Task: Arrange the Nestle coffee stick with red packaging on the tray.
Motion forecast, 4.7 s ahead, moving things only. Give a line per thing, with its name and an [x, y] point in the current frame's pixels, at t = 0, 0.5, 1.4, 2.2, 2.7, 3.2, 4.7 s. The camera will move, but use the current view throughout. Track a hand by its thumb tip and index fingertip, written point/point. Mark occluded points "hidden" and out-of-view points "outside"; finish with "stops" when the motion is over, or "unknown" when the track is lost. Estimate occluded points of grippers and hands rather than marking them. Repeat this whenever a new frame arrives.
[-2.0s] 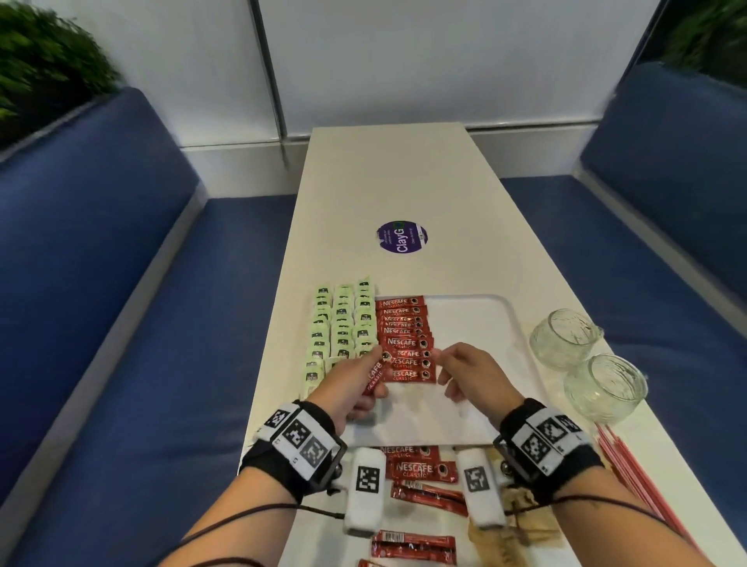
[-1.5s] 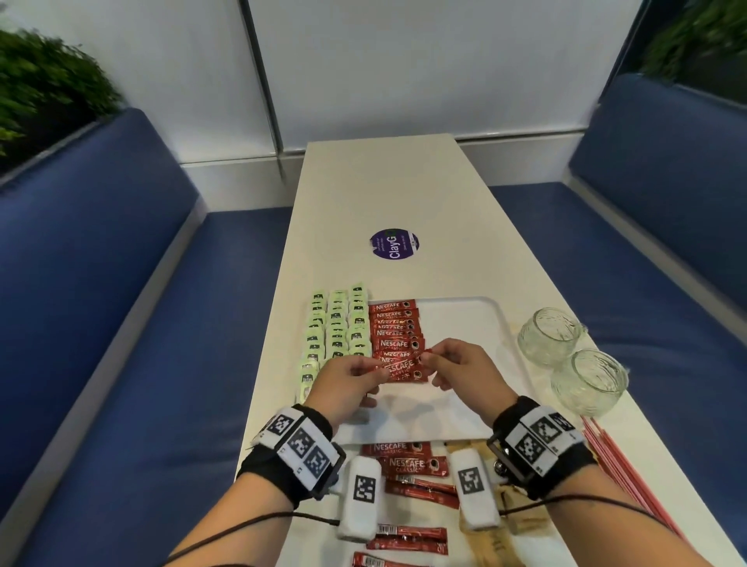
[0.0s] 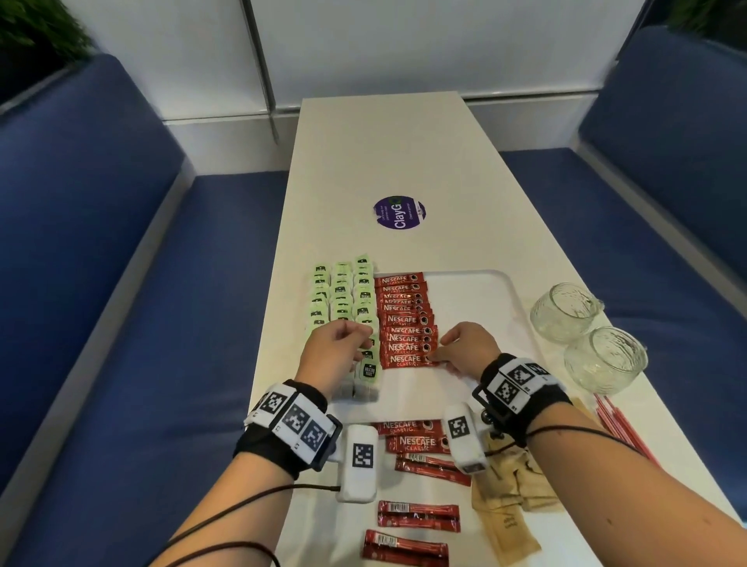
red Nescafe coffee stick: [433, 469] [433, 469] [431, 477] [411, 394] [399, 349] [425, 384] [414, 371]
red Nescafe coffee stick: [418, 516] [418, 516] [414, 489] [367, 388] [374, 347] [371, 338] [406, 352]
red Nescafe coffee stick: [405, 548] [405, 548] [429, 535] [388, 420] [365, 356] hidden [380, 348]
left hand: [365, 327]/[371, 331] [395, 398]/[393, 394] [412, 506]/[394, 491] [399, 388]/[389, 399] [398, 359]/[391, 353] [383, 329]/[385, 346] [402, 360]/[405, 348]
right hand: [430, 358]/[444, 354] [431, 397]/[440, 386] [448, 497]/[457, 483] [439, 406]/[435, 404] [405, 366]/[411, 363] [439, 385]/[448, 378] [426, 349]/[428, 340]

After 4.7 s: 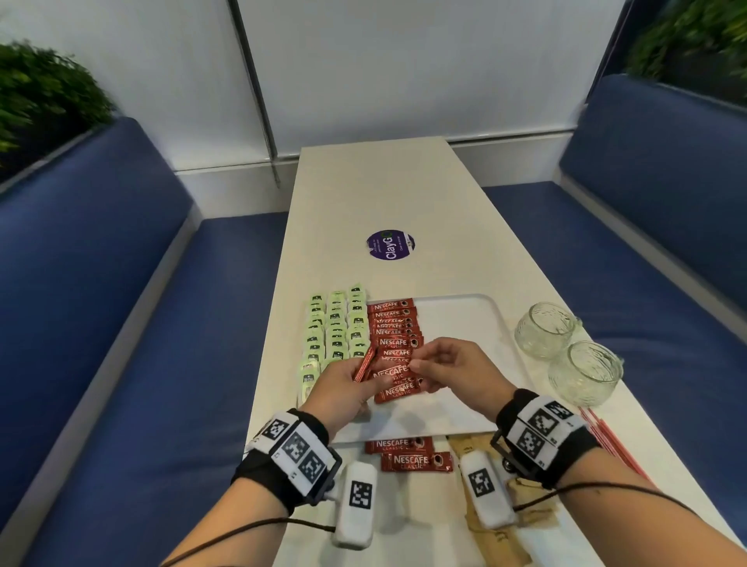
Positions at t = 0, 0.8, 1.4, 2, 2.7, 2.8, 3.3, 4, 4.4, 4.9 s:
red Nescafe coffee stick: [394, 371] [416, 413] [402, 394] stops
red Nescafe coffee stick: [365, 362] [350, 351] [351, 358] [393, 380] [406, 383] [406, 389] [408, 416] [404, 407] stops
red Nescafe coffee stick: [417, 462] [417, 462] [417, 462] [417, 462] [417, 462] [417, 462] [417, 462] [417, 462] [414, 476] [414, 496]
red Nescafe coffee stick: [399, 444] [399, 444] [399, 444] [399, 444] [399, 444] [399, 444] [399, 444] [399, 444] [415, 455] [410, 474]
left hand: [390, 377]/[393, 366] [361, 354]/[366, 360] [345, 361]/[362, 366] [407, 387]/[400, 375] [390, 381]/[388, 378] [382, 383]/[381, 382] [379, 388]/[381, 389] [378, 400]/[382, 395] [397, 465]/[403, 457] [398, 487]/[393, 482]
right hand: [411, 365]/[414, 358] [438, 400]/[441, 404] [423, 387]/[438, 381] [404, 366]/[403, 372] [432, 376]/[428, 381] [435, 386]/[431, 392] [434, 408]/[436, 412] [421, 401]/[438, 391] [429, 477]/[437, 458] [436, 496]/[441, 485]

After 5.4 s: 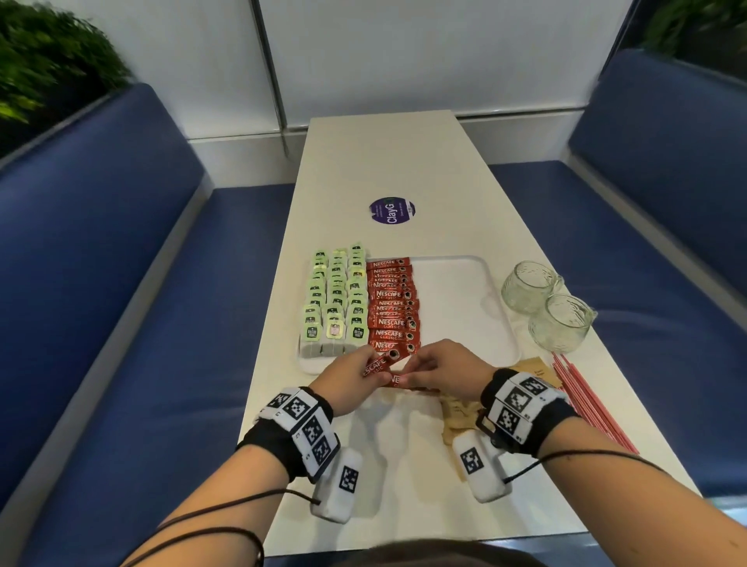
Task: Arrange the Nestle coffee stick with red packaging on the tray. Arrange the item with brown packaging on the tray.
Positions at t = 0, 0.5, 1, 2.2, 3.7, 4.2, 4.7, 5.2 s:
red Nescafe coffee stick: [399, 380] [406, 353] [394, 356] stops
red Nescafe coffee stick: [386, 358] [369, 316] [366, 308] [396, 361] stops
brown paper sachet: hidden hidden hidden hidden [471, 386] [459, 385] [444, 376] [418, 386]
brown paper sachet: hidden hidden hidden hidden [438, 394] [420, 389] [420, 374] [410, 374]
left hand: [390, 370]/[383, 366] [382, 314]/[374, 327] [361, 312]/[367, 322] [391, 354]/[392, 344] [448, 411]/[424, 383] [421, 400]/[411, 392] [419, 380]/[430, 375] [421, 372]/[415, 371]
right hand: [398, 382]/[405, 380] [426, 346]/[427, 352] [407, 356]/[429, 345] [411, 357]/[425, 352] [462, 379]/[499, 390] [464, 396]/[482, 393] [451, 383]/[459, 378] [455, 420]/[465, 387]

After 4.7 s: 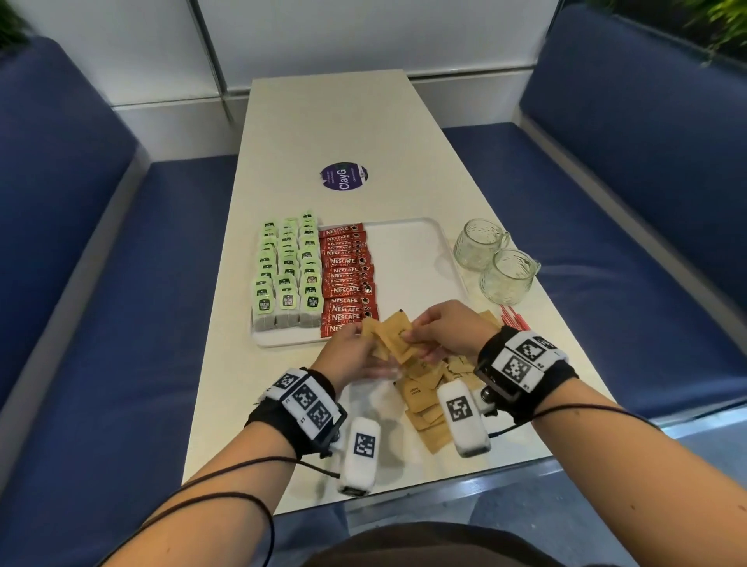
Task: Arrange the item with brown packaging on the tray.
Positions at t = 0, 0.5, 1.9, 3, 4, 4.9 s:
brown paper sachet: [420, 396] [420, 396] [420, 396] [421, 379] [383, 237] [374, 231]
brown paper sachet: [417, 381] [417, 381] [401, 377] [362, 374] [331, 260] [343, 240]
brown paper sachet: hidden [413, 362] [350, 353] [355, 380] [325, 269] [330, 240]
brown paper sachet: [398, 336] [373, 347] hidden hidden hidden [317, 242]
brown paper sachet: [375, 336] [365, 337] [351, 383] [346, 389] [316, 279] [321, 259]
left hand: [374, 342]/[385, 336] [376, 333]/[370, 334] [375, 357]/[370, 356] [372, 361]/[374, 349] [329, 254]/[335, 247] [337, 245]/[334, 240]
right hand: [404, 341]/[412, 335] [411, 376]/[420, 345] [399, 394]/[404, 365] [413, 391]/[416, 369] [386, 237]/[389, 242] [359, 221]/[363, 231]

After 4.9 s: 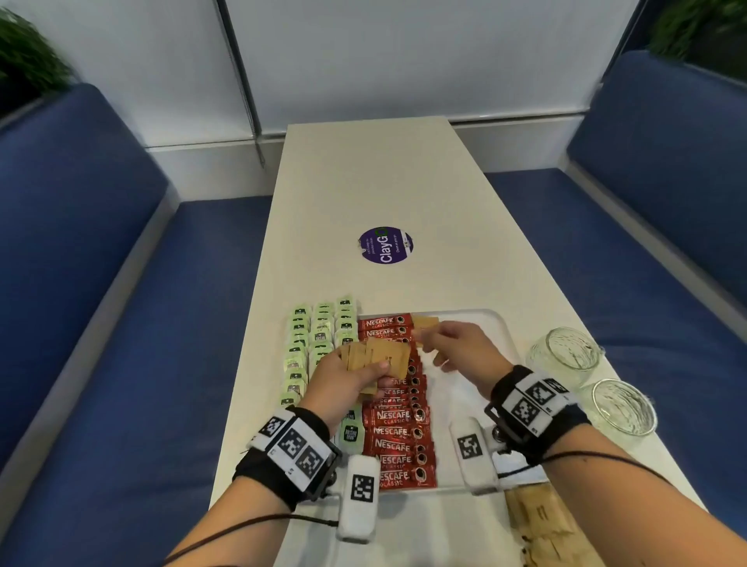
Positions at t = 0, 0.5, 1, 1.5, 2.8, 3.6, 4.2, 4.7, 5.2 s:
brown paper sachet: [394, 358] [410, 385] [404, 362] [462, 331] [450, 323] stops
brown paper sachet: [377, 354] [357, 362] [369, 358] [373, 364] [438, 387] [443, 348] [434, 344] stops
brown paper sachet: [361, 357] [363, 363] [366, 369] [368, 375] [376, 367] [374, 366] [375, 359] [396, 342] [426, 390]
brown paper sachet: [365, 380] [365, 382] [366, 384] [366, 385] hidden [374, 404] [364, 397] hidden hidden
left hand: [386, 364]/[382, 352] [379, 364]/[375, 354] [398, 369]/[392, 358] [375, 360]/[385, 345] [398, 367]/[394, 360] [399, 361]/[399, 361] [382, 363]/[383, 354] [403, 346]/[390, 359] [420, 379]/[419, 374]
right hand: [414, 332]/[418, 341] [419, 371]/[422, 376] [414, 367]/[425, 373] [466, 329]/[470, 334] [436, 381]/[441, 376] [452, 351]/[457, 357] [443, 344]/[449, 349] [403, 364]/[409, 364] [435, 391]/[445, 385]

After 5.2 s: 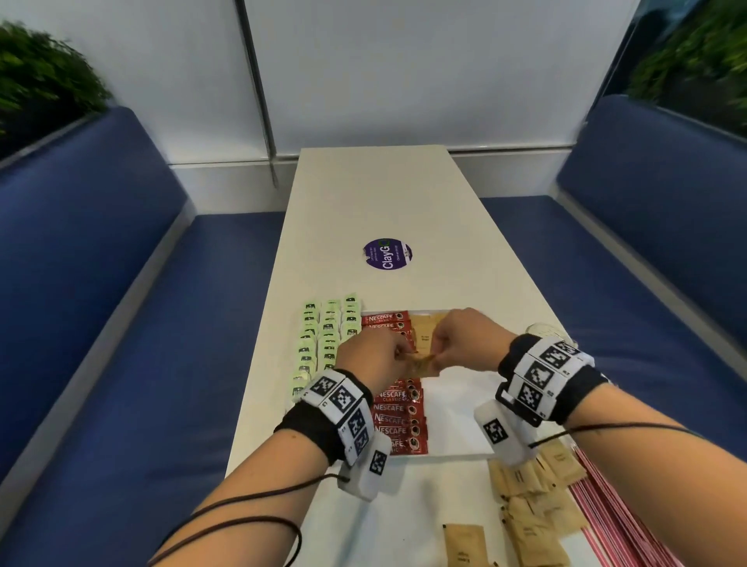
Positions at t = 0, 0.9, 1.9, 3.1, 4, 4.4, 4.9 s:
brown paper sachet: [420, 366] [456, 339] hidden [451, 337] stops
brown paper sachet: hidden [380, 356] [413, 328] [429, 354] [446, 382] stops
brown paper sachet: [466, 546] [466, 546] [466, 546] [466, 546] [468, 554] [442, 515] [410, 519]
brown paper sachet: hidden hidden hidden hidden outside outside [478, 540]
left hand: [415, 356]/[414, 353] [380, 330]/[397, 333] [402, 334]/[410, 327] [387, 337]/[391, 340] outside/[463, 517] [441, 525]/[437, 519] [429, 507]/[418, 507]
right hand: [428, 367]/[437, 363] [461, 339]/[468, 346] [417, 337]/[419, 338] [433, 355]/[444, 365] outside/[489, 550] outside/[482, 546] [482, 556]/[483, 513]

